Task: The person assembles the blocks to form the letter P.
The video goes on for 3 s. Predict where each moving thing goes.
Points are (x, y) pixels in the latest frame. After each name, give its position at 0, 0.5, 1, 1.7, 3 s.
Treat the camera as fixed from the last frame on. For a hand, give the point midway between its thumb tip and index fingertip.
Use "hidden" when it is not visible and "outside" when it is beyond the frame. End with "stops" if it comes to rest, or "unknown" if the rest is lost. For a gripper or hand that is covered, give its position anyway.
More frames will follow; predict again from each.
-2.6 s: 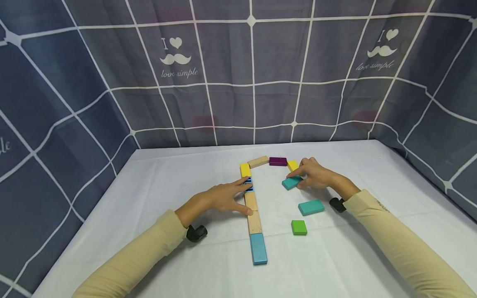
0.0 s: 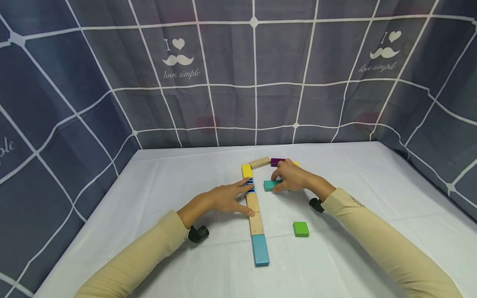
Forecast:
green square block: (301, 228) (301, 228) (301, 228) (282, 206) (260, 185)
right hand: (271, 189) (270, 189) (285, 220) (278, 213) (255, 189)

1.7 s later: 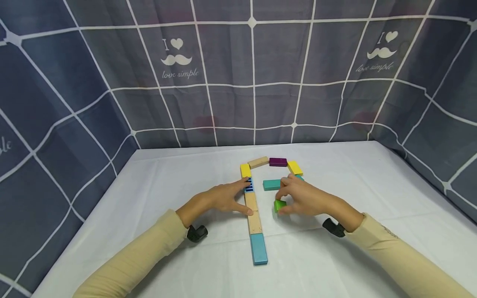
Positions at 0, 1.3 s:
green square block: (280, 205) (259, 184)
right hand: (277, 212) (253, 188)

